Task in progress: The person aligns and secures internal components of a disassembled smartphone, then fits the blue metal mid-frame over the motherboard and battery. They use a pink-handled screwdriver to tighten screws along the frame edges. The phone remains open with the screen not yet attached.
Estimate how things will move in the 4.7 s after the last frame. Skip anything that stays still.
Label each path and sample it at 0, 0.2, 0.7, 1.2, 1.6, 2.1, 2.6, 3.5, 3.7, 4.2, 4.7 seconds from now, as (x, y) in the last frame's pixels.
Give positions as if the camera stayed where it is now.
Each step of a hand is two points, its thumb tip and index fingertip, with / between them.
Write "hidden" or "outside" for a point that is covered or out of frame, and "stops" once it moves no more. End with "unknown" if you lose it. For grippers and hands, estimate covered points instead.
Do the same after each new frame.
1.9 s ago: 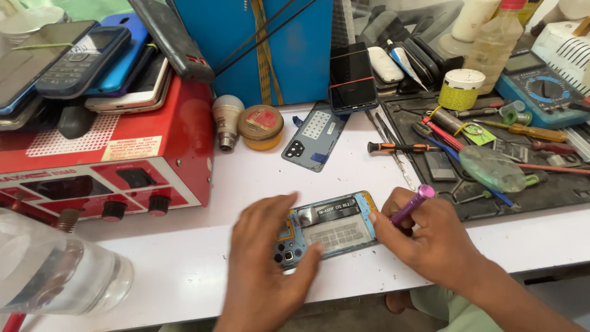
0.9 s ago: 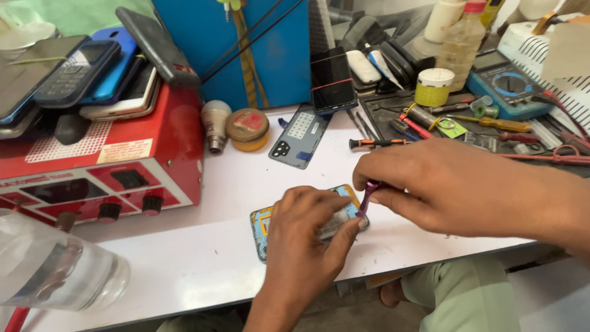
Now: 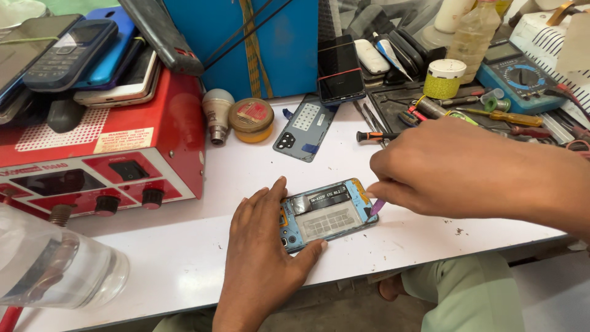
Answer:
pink-handled screwdriver: (381, 202) (386, 190) (379, 208) (376, 209) (387, 205) (375, 212) (397, 122) (385, 96) (383, 98) (393, 191) (388, 211)
right hand: (383, 196)/(408, 186) (379, 203)/(396, 188) (382, 204)/(418, 196) (384, 204)/(391, 194) (390, 210)/(381, 196) (387, 207)/(402, 199) (407, 131)/(412, 118) (385, 108)/(387, 100) (382, 107)/(392, 103) (393, 201)/(389, 192) (391, 221)/(384, 211)

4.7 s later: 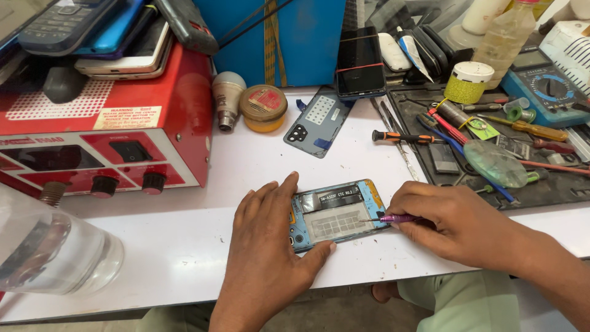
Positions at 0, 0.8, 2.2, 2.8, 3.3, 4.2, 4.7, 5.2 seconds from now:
pink-handled screwdriver: (398, 219) (402, 232) hidden (439, 195) (438, 196) (417, 189) (411, 192) (409, 200)
opened blue smartphone: (334, 215) (336, 215) (333, 217) (333, 216) (334, 216) (336, 215) (322, 217) (336, 215)
left hand: (327, 248)/(290, 174) (326, 249)/(291, 174) (324, 250)/(288, 180) (324, 246)/(288, 177) (323, 248)/(288, 174) (343, 238)/(320, 185) (397, 222)/(393, 211) (355, 239)/(326, 179)
right hand: (401, 229)/(393, 218) (412, 243)/(393, 229) unknown

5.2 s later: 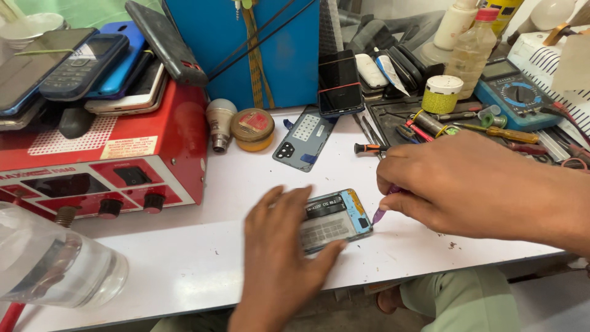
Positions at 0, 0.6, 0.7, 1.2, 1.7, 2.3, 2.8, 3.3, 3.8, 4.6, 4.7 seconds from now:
pink-handled screwdriver: (384, 206) (381, 212) (379, 213) (374, 223) (375, 223) (377, 223) (387, 180) (397, 140) (407, 101) (385, 100) (384, 101)
left hand: (339, 246)/(309, 191) (312, 249)/(273, 194) stops
right hand: (386, 208)/(395, 191) (390, 214)/(383, 204) (386, 214)/(384, 204) (391, 217)/(402, 206) (401, 212)/(411, 206) (395, 211)/(399, 209) (394, 219)/(389, 214) (390, 218)/(388, 216) (413, 118)/(417, 105) (387, 110)/(389, 104) (386, 111)/(388, 105)

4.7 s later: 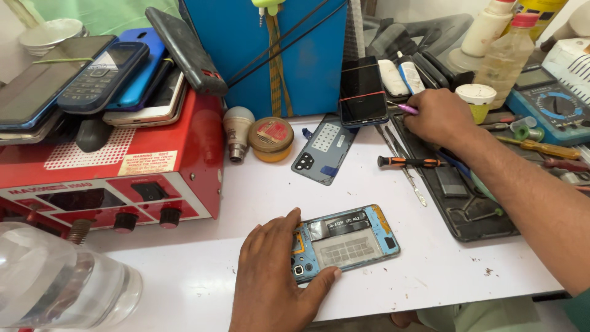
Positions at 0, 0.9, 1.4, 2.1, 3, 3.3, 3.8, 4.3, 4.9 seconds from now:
pink-handled screwdriver: (407, 109) (401, 113) (399, 111) (420, 119) (403, 225) (404, 226) (412, 241) (408, 257) (428, 234)
right hand: (409, 120)/(411, 113) (400, 121)/(409, 115) (405, 120)/(401, 111) (410, 128)/(420, 129) (387, 234)/(379, 225) (390, 237)/(382, 225) (408, 250)/(383, 231) (407, 259)/(380, 234) (413, 246)/(394, 217)

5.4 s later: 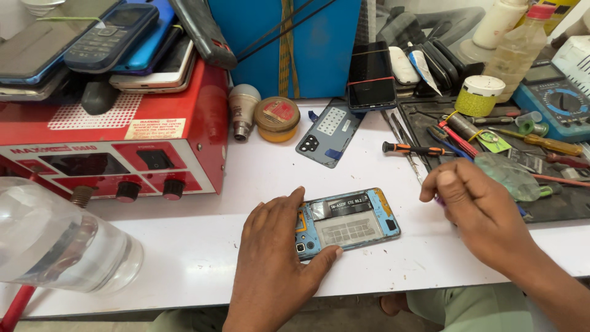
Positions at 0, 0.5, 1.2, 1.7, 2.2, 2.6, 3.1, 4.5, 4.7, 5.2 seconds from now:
pink-handled screwdriver: (441, 199) (455, 207) (405, 199) (435, 180) (425, 185) (412, 186) (388, 181) (393, 200) (388, 206) (387, 206)
left hand: (334, 250)/(296, 191) (334, 250)/(295, 191) (333, 250)/(294, 191) (333, 252)/(294, 191) (334, 253)/(295, 193) (333, 254)/(295, 191) (370, 222)/(345, 185) (333, 253)/(300, 183) stops
right hand: (442, 178)/(429, 191) (438, 187)/(442, 172) (414, 202)/(410, 174) (406, 202)/(397, 197) (396, 208)/(392, 208) (382, 207)/(397, 214) (362, 200)/(385, 213) (401, 198)/(398, 190) (393, 198)/(413, 189) (393, 206)/(402, 193)

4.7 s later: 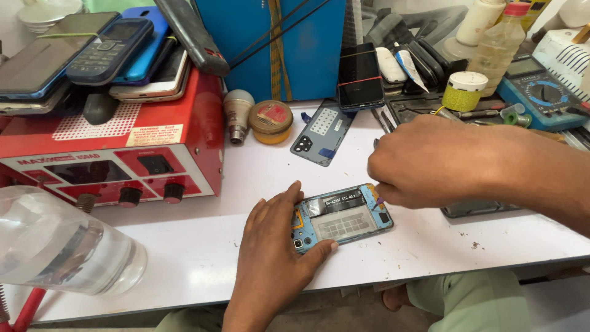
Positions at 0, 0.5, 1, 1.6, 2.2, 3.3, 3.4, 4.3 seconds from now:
right hand: (385, 191)/(404, 182) (386, 199)/(394, 186) (387, 200)/(387, 188) (390, 199)/(387, 190) (391, 196)/(388, 189) (391, 199)/(391, 194) (392, 200)/(391, 194) (396, 201)/(389, 197)

